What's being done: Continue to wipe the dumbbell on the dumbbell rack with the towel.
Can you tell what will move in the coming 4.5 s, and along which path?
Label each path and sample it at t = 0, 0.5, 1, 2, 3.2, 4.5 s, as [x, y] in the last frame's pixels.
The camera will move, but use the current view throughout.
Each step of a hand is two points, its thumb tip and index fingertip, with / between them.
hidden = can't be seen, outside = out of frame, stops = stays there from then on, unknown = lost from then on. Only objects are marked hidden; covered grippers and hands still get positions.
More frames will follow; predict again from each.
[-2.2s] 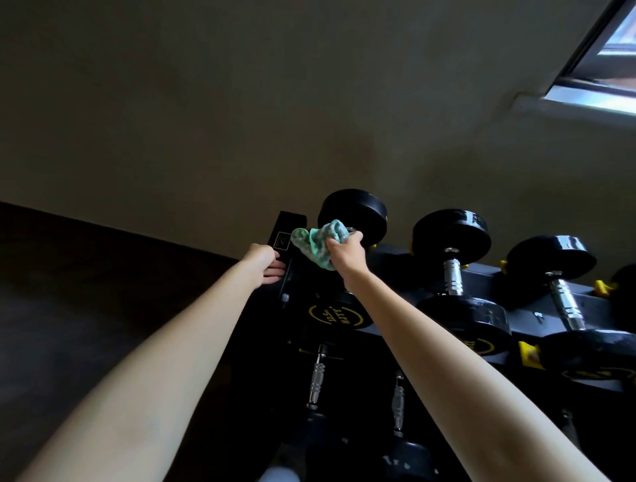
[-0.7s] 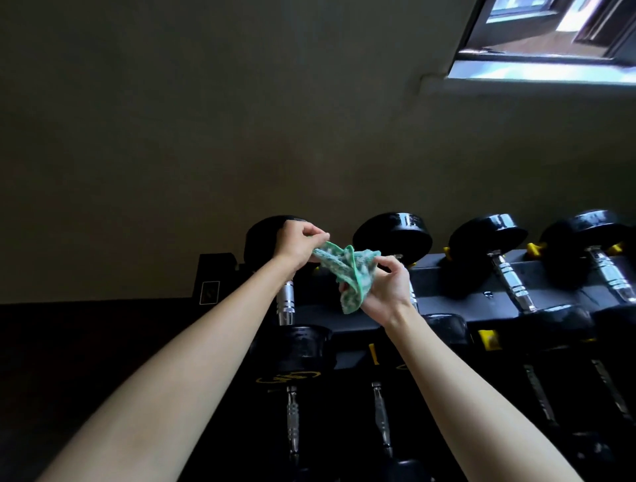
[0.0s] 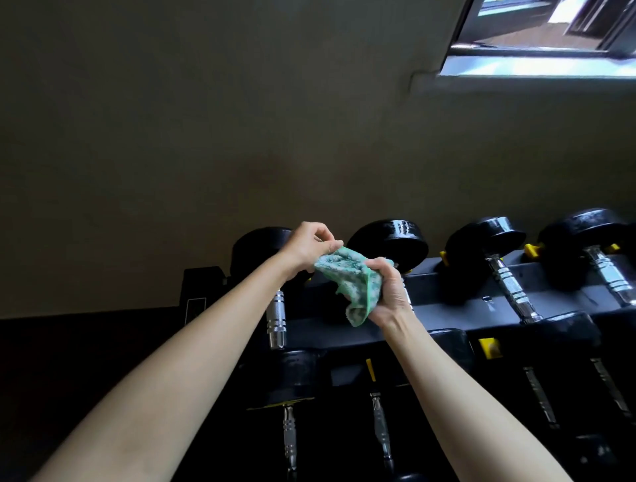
green and white patterned towel: [354, 280] [352, 277] [319, 292] [316, 282] [242, 251] [297, 323]
left hand: [343, 239]/[332, 247] [272, 209]/[282, 200] [231, 237]/[239, 240] [233, 235]/[240, 240] [183, 275]/[188, 268] [265, 347]/[290, 310]
right hand: [354, 261]/[340, 259] [352, 263]/[353, 264] [315, 272]/[320, 276] [315, 270]/[318, 269] [235, 248]/[235, 250] [299, 283]/[272, 298]

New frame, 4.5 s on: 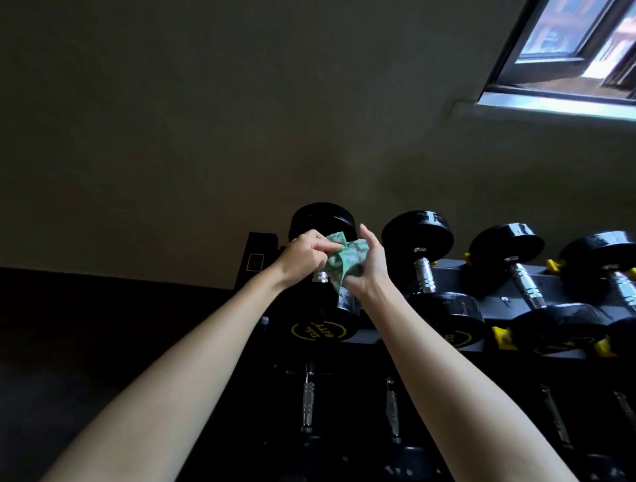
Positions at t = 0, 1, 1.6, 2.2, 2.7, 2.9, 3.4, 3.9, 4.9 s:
green and white patterned towel: [345, 257] [310, 221] [283, 269] [350, 250] [357, 380] [352, 427] [361, 437] [354, 476] [338, 432]
left hand: [323, 262]/[340, 249] [263, 231]/[273, 223] [238, 236]/[247, 230] [335, 245]/[333, 241] [332, 363]/[332, 364] [331, 425]/[331, 399] [331, 432]/[329, 410] [316, 477]/[324, 426] [310, 476]/[316, 423]
right hand: [350, 230]/[328, 240] [311, 212]/[318, 215] [266, 259]/[274, 251] [354, 238]/[345, 236] [359, 360]/[370, 362] [349, 416]/[352, 411] [372, 437]/[373, 426] outside [343, 443]/[345, 430]

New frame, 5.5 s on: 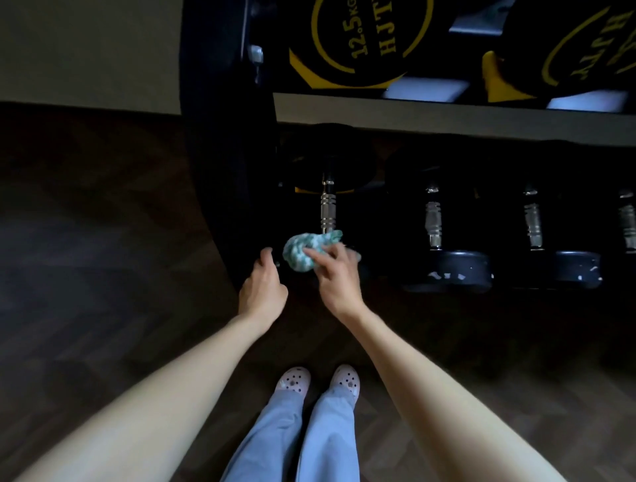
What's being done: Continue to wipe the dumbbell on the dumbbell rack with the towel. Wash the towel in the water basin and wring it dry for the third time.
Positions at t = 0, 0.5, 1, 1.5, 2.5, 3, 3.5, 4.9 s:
green and white patterned towel: [307, 249] [337, 312] [353, 257] [364, 191] [335, 197] [331, 231] [352, 232] hidden
left hand: [269, 280]/[266, 245] [283, 285]/[307, 267] [340, 253]/[336, 247] [302, 185]/[316, 174] [316, 196]/[313, 204] [308, 238]/[309, 244] [326, 235]/[332, 243] unknown
right hand: [318, 264]/[305, 245] [363, 297]/[352, 294] [373, 243]/[348, 246] [378, 190]/[378, 182] [348, 204]/[343, 207] [348, 231]/[343, 232] [365, 225]/[355, 229] unknown

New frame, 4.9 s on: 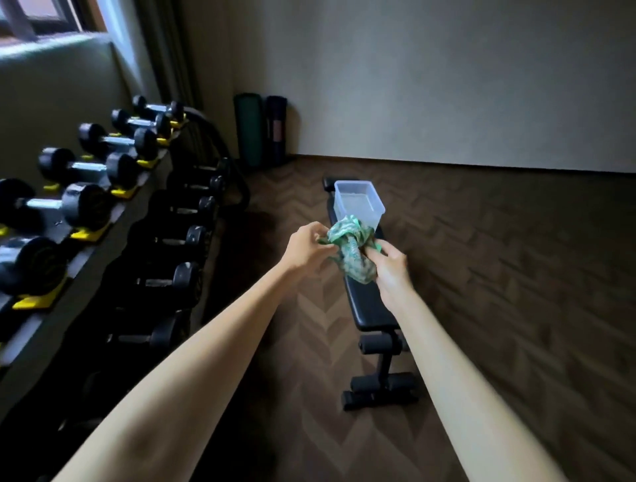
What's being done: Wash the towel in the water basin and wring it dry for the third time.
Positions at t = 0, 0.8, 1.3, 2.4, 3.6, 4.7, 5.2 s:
green and white patterned towel: [352, 245] [347, 146] [366, 167] [354, 215] [357, 213] [351, 224] [356, 221]
left hand: [335, 247]/[332, 237] [341, 137]/[341, 137] [359, 153]/[355, 156] [350, 206]/[350, 209] [351, 203]/[356, 204] [350, 219]/[355, 221] [351, 212]/[352, 217]
right hand: [364, 247]/[359, 241] [373, 144]/[370, 139] [381, 162]/[384, 167] [363, 215]/[360, 216] [362, 211]/[361, 215] [359, 221]/[358, 222] [362, 219]/[360, 222]

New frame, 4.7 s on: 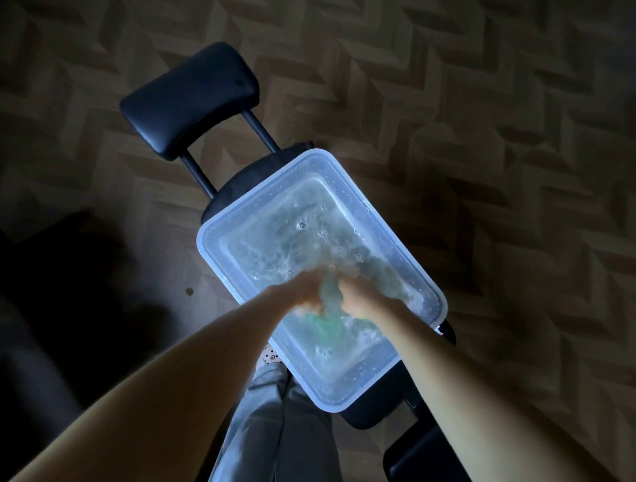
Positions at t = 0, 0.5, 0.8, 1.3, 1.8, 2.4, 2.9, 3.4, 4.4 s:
green and white patterned towel: [327, 313] [333, 293] [327, 290] [327, 305] [326, 287] [349, 237] [347, 265] [337, 249] [332, 245]
left hand: [320, 307]/[326, 278] [306, 269]/[311, 269] [308, 275]/[308, 276] [304, 273]/[303, 270] [313, 257]/[338, 250] [353, 292]/[355, 263] [332, 257]/[367, 262] [317, 230]/[316, 216] [306, 228]/[318, 232]
right hand: [345, 294]/[334, 275] [349, 277]/[342, 275] [345, 293]/[344, 301] [362, 294]/[352, 299] [332, 297]/[325, 263] [362, 227]/[351, 217] [370, 244]/[347, 246] [334, 215]/[310, 241] [341, 220]/[323, 238]

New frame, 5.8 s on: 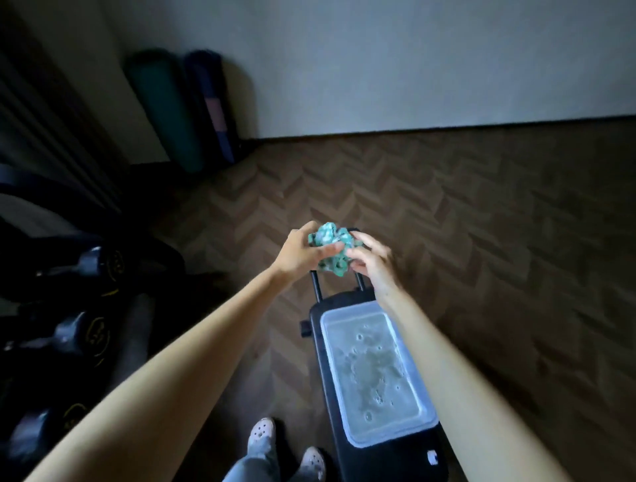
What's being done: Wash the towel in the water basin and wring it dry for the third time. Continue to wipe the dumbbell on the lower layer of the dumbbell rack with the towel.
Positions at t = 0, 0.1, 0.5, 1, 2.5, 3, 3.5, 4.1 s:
green and white patterned towel: [333, 246] [291, 227] [97, 196] outside hidden hidden [91, 254] [94, 267]
left hand: [348, 249]/[332, 241] [298, 232]/[290, 218] [77, 206]/[75, 184] outside [48, 246]/[44, 249] [82, 283]/[65, 287] [79, 292]/[64, 299] [76, 301]/[55, 310]
right hand: [344, 250]/[344, 232] [308, 232]/[302, 218] [117, 183]/[110, 178] outside unknown

